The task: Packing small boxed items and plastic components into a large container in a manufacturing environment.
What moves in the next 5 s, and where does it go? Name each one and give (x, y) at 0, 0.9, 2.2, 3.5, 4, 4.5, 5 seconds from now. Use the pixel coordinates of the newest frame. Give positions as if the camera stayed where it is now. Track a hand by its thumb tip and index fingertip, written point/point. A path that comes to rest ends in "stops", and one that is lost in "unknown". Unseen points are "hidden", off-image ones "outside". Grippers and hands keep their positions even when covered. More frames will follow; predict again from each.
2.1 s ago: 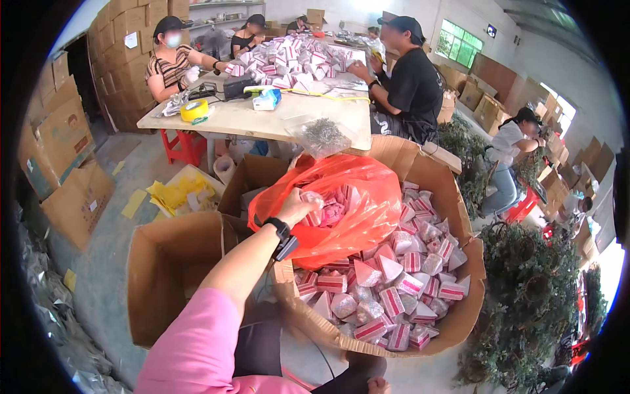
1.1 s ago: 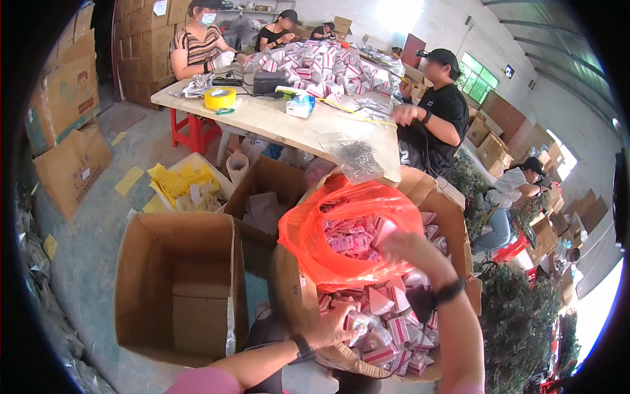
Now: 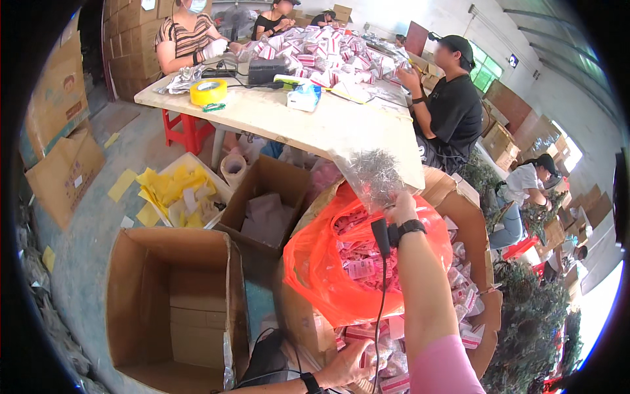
clear bag of silver strings: (372, 175) (472, 287) (426, 340) (434, 345) stops
wrapped cake slice ornament: (374, 357) (361, 342) (355, 344) (360, 340) (365, 340) (375, 356) (384, 368)
left hand: (375, 367)/(371, 343) (362, 350)/(358, 329) (353, 350)/(347, 327) (360, 349)/(351, 325) (366, 350)/(357, 325) (376, 363)/(369, 336) (386, 375)/(378, 350)
right hand: (390, 192)/(388, 186) (478, 314)/(476, 314) (452, 348)/(454, 339) (449, 347)/(447, 348) (452, 350)/(451, 349) (450, 356)/(449, 357) (448, 355)/(449, 358)

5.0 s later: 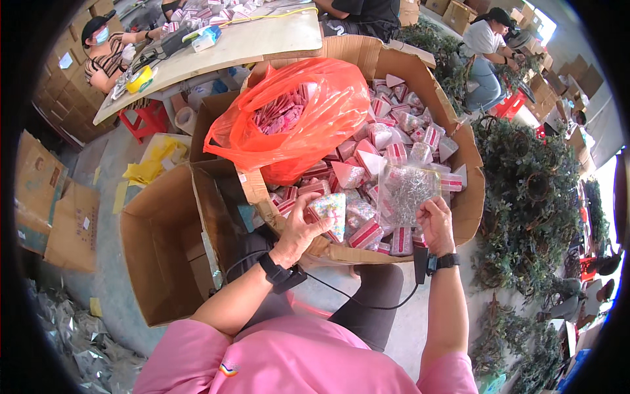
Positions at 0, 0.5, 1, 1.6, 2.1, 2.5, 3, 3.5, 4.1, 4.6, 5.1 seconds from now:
wrapped cake slice ornament: (328, 214) (320, 213) (327, 212) (344, 193) stops
pink paper tag: hidden hidden hidden hidden hidden (266, 132) (272, 145) (294, 179) (338, 231) (339, 253) (324, 272)
left hand: (332, 221)/(322, 198) (325, 221)/(315, 198) (331, 217)/(320, 197) (314, 149)/(310, 149) (288, 148)/(283, 140) (272, 133)/(271, 133) (257, 120)/(268, 130) (275, 160)/(297, 158) (327, 224)/(323, 217) (336, 243)/(336, 240) (327, 245)/(327, 244)
right hand: (426, 202)/(428, 204) (422, 210)/(420, 213) (412, 215)/(413, 217) (391, 225)/(393, 226) (381, 233)/(382, 236) (382, 231)/(382, 233) (379, 229)/(380, 231) (366, 216)/(371, 217) (372, 220)/(373, 224) (351, 235)/(350, 239) (342, 239)/(337, 240)

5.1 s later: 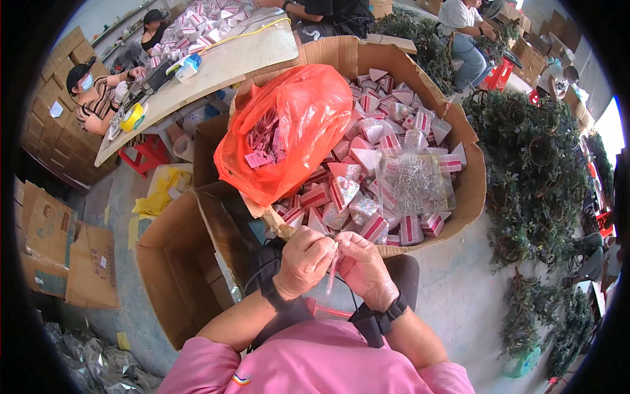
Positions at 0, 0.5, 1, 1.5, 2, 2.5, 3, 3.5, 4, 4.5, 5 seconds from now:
wrapped cake slice ornament: (344, 192) (344, 192) (344, 192) (344, 192) (344, 188) (342, 223) (349, 231) (349, 233) (349, 232) (343, 231) (343, 233)
pink paper tag: (333, 271) (361, 296) hidden hidden hidden hidden hidden hidden hidden hidden hidden
left hand: (331, 244)/(331, 243) (325, 275)/(336, 250) (327, 268)/(325, 272) (335, 253)/(333, 263) (353, 195)/(344, 200) (352, 248)/(333, 218) (358, 263)/(337, 229) (359, 266)/(337, 228) (358, 264)/(335, 228) (344, 261)/(325, 228) (347, 263)/(324, 229)
right hand: (346, 236)/(341, 238) (334, 263)/(336, 271) (331, 270)/(334, 264) (345, 271)/(347, 267) (381, 259)/(382, 253) (373, 255)/(375, 249) (375, 258)/(377, 255) (376, 260)/(377, 256) (378, 260)/(377, 255) (373, 257)/(373, 255) (369, 258)/(372, 255)

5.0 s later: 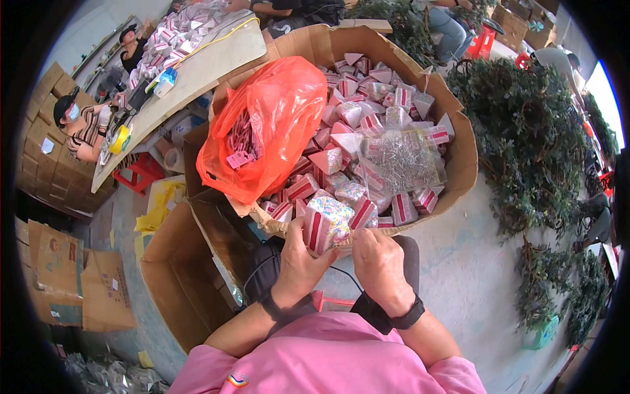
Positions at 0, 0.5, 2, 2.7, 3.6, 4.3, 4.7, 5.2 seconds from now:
wrapped cake slice ornament: (328, 222) (337, 230) (331, 227) (327, 227) (190, 156) hidden hidden hidden
pink paper tag: hidden (369, 287) (373, 289) (372, 293) (365, 272) (361, 260) stops
left hand: (336, 252)/(308, 220) (341, 255)/(330, 227) (343, 255)/(318, 221) (337, 255)/(306, 221) (185, 164)/(200, 161) (231, 131)/(232, 136) (251, 144)/(246, 143) (338, 177)/(335, 152)
right hand: (356, 244)/(358, 240) (355, 243)/(353, 248) (355, 240)/(351, 246) (352, 243)/(350, 247) (357, 226)/(359, 235) (353, 218)/(358, 225) (353, 219)/(354, 225) (351, 220)/(351, 224)

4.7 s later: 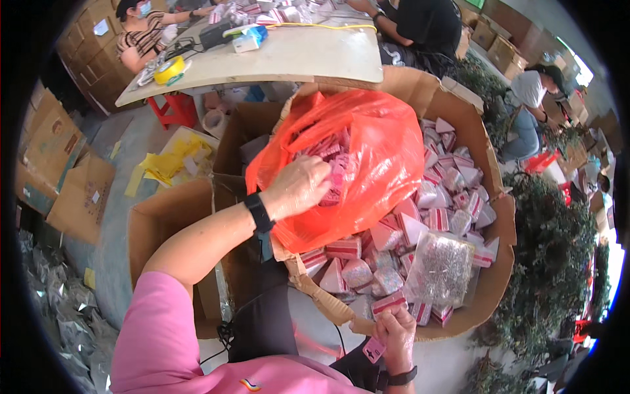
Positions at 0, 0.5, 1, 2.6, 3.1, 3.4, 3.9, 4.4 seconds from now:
wrapped cake slice ornament: (386, 234) (386, 231) (375, 261) (317, 372) (309, 372) (299, 379) (292, 376) (297, 378)
left hand: (327, 184)/(321, 180) (380, 249)/(391, 223) (361, 253)/(374, 235) (347, 347)/(340, 354) (338, 350)/(331, 357) (332, 358)/(324, 368) (319, 353)/(319, 364) (323, 355)/(315, 365)
right hand: (385, 312)/(383, 317) (383, 312)/(382, 316) (382, 309)/(379, 314) (352, 353)/(353, 349) (337, 357)/(341, 344) (329, 368)/(329, 343) (320, 369)/(324, 362) (340, 370)/(338, 365)

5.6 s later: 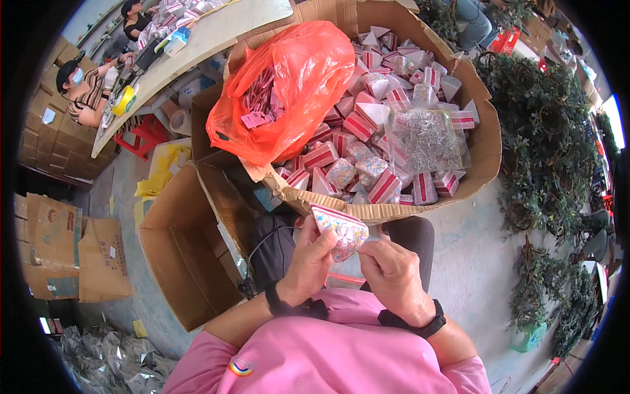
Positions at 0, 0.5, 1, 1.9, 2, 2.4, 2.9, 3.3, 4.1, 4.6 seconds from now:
wrapped cake slice ornament: (340, 231) (337, 227) (335, 228) (232, 206) (190, 212) (197, 259) (209, 258) stops
pink paper tag: hidden hidden hidden (292, 222) (244, 211) hidden hidden hidden hidden hidden
pink paper tag: (254, 120) (254, 120) (254, 120) (254, 120) (254, 120) (254, 120) (254, 120) (261, 116) (256, 99) (304, 141)
left hand: (331, 232)/(338, 215) (343, 239)/(329, 214) (355, 249)/(325, 211) (257, 198)/(256, 190) (196, 206)/(204, 199) (183, 243)/(183, 244) (281, 164)/(282, 159) (259, 126)/(257, 124) (252, 111)/(242, 96) (290, 146)/(312, 138)
right hand: (365, 256)/(364, 251) (367, 254)/(365, 253) (367, 255)/(367, 254) (321, 213)/(324, 202) (324, 211)/(325, 208) (387, 186)/(384, 192) (433, 137)/(435, 126) (441, 133)/(444, 131) (452, 126)/(450, 129) (433, 144)/(432, 145)

